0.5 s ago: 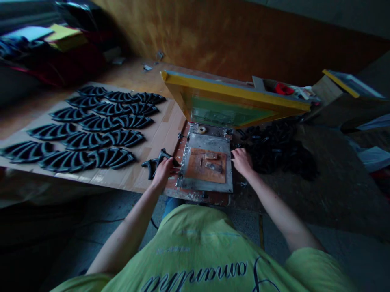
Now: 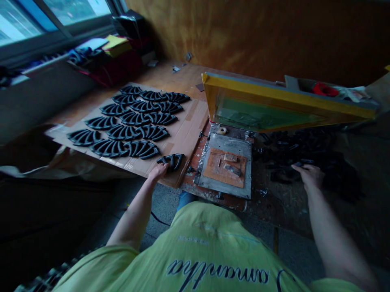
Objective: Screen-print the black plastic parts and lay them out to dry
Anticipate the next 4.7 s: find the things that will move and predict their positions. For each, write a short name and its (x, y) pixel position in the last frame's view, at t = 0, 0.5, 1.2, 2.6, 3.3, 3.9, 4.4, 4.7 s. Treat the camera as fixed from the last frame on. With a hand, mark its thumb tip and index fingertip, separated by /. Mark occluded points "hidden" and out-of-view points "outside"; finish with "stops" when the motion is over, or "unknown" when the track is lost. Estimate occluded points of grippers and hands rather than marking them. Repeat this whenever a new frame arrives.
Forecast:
yellow-edged printing screen frame: (274, 105) (274, 105) (235, 161) (231, 163) (269, 106) (269, 106) (269, 106) (262, 115)
black plastic part: (299, 165) (267, 158) hidden hidden (230, 156) (193, 161) (170, 165) (157, 167)
right hand: (290, 163)/(297, 169) (259, 160)/(263, 155) (263, 151)/(261, 151) (244, 132)/(249, 121) (231, 161)/(232, 163) (264, 174)/(264, 172) (229, 163)/(223, 161) (236, 164)/(231, 160)

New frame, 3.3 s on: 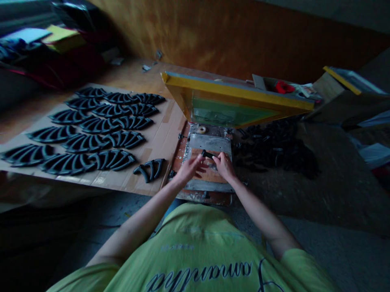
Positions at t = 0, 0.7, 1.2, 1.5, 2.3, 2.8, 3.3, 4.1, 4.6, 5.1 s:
yellow-edged printing screen frame: (230, 102) (230, 102) (230, 102) (230, 113) (207, 162) (207, 161) (218, 139) (235, 103) stops
small ink-covered squeegee: hidden hidden hidden hidden (211, 164) (212, 162) (222, 114) stops
nested bunch of black plastic parts: (151, 170) (151, 170) (151, 170) (151, 170) (151, 170) (151, 170) (151, 170) (151, 170) (151, 170) (138, 175)
black plastic part: (208, 155) (173, 165) (147, 172) (132, 177) (132, 177) (132, 177) (132, 177) (132, 177) hidden hidden
black plastic part: hidden hidden (205, 162) (206, 161) hidden hidden (209, 164) (156, 165) hidden hidden
right hand: (212, 158)/(214, 161) (244, 166)/(243, 165) (211, 161)/(205, 160) (218, 161)/(213, 158) (215, 165)/(211, 166) (211, 166)/(206, 163) (241, 133)/(240, 134) (224, 165)/(222, 168) (256, 174)/(255, 173) (224, 161)/(224, 157)

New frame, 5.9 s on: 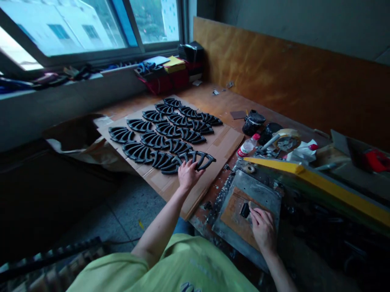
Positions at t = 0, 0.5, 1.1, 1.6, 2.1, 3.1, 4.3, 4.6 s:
yellow-edged printing screen frame: (317, 191) (317, 191) (317, 191) (317, 191) (334, 195) (253, 216) (258, 221) (308, 216)
small ink-covered squeegee: (292, 174) (292, 174) (292, 174) (292, 174) (292, 174) (292, 174) (266, 195) (284, 168)
nested bunch of black plastic parts: (196, 160) (224, 129) (227, 129) stops
black plastic part: (246, 210) (245, 211) (246, 210) (247, 210) (248, 212) hidden hidden (252, 217)
left hand: (202, 170)/(197, 163) (228, 140)/(226, 136) (230, 138)/(230, 133) (231, 142)/(231, 140) (274, 166)/(257, 165) (229, 205)/(223, 190) (232, 208)/(227, 192) (253, 170)/(253, 172)
right hand: (252, 214)/(248, 209) (250, 216)/(248, 210) (249, 216)/(248, 210) (251, 215)/(247, 205) (252, 218)/(247, 210) (277, 206)/(282, 194) (266, 198)/(271, 183) (270, 216)/(273, 218)

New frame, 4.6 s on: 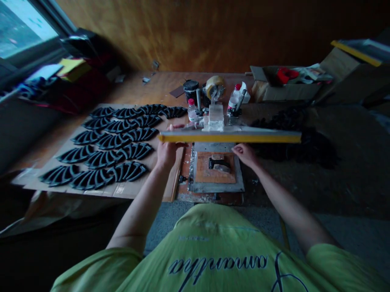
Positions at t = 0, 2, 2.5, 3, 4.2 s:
yellow-edged printing screen frame: (224, 135) (222, 110) (222, 110) (222, 110) (221, 156)
black plastic part: (217, 164) (169, 164) (169, 164) (170, 163) hidden
left hand: (172, 126)/(183, 128) (174, 168)/(169, 171) (174, 167)/(170, 171) (175, 168)/(169, 170) (179, 145)/(188, 150)
right hand: (227, 155)/(230, 155) (255, 152)/(254, 146) (246, 145)/(242, 136) (256, 153)/(257, 154) (248, 150)/(248, 152)

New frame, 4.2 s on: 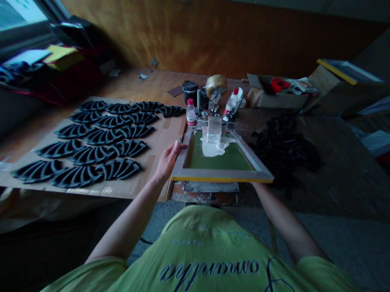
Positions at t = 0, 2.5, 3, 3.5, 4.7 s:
yellow-edged printing screen frame: (218, 156) (229, 108) (229, 108) (215, 161) (211, 163)
small ink-covered squeegee: (214, 130) (214, 130) (214, 130) (214, 130) (212, 154)
black plastic part: hidden (154, 160) (157, 161) (162, 162) (162, 162)
black plastic part: hidden (247, 173) (211, 163) hidden hidden
left hand: (178, 143)/(186, 148) (161, 162)/(157, 168) (172, 132)/(175, 137) (183, 151)/(187, 151) (190, 163)/(187, 157)
right hand: (244, 151)/(243, 154) (252, 176)/(248, 171) (216, 163)/(211, 161) (236, 145)/(233, 140) (210, 160)/(206, 154)

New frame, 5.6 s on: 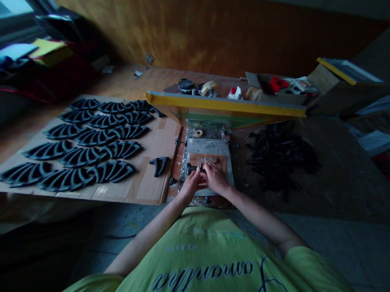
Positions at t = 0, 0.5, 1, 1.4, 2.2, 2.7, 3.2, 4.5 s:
yellow-edged printing screen frame: (221, 110) (221, 110) (221, 110) (225, 115) (207, 164) (207, 164) (223, 130) (241, 108)
small ink-covered squeegee: hidden hidden hidden hidden (206, 170) (206, 167) (210, 115) hidden
black plastic part: (193, 169) (176, 168) (159, 168) (144, 167) stops
black plastic part: hidden (250, 163) (208, 161) (206, 165) hidden hidden (209, 166) (141, 174)
right hand: (203, 169)/(204, 168) (254, 164)/(252, 163) (208, 165)/(206, 159) (214, 165)/(213, 160) (210, 170)/(208, 172) (206, 169)/(203, 166) (230, 142)/(231, 144) (251, 164)/(254, 166)

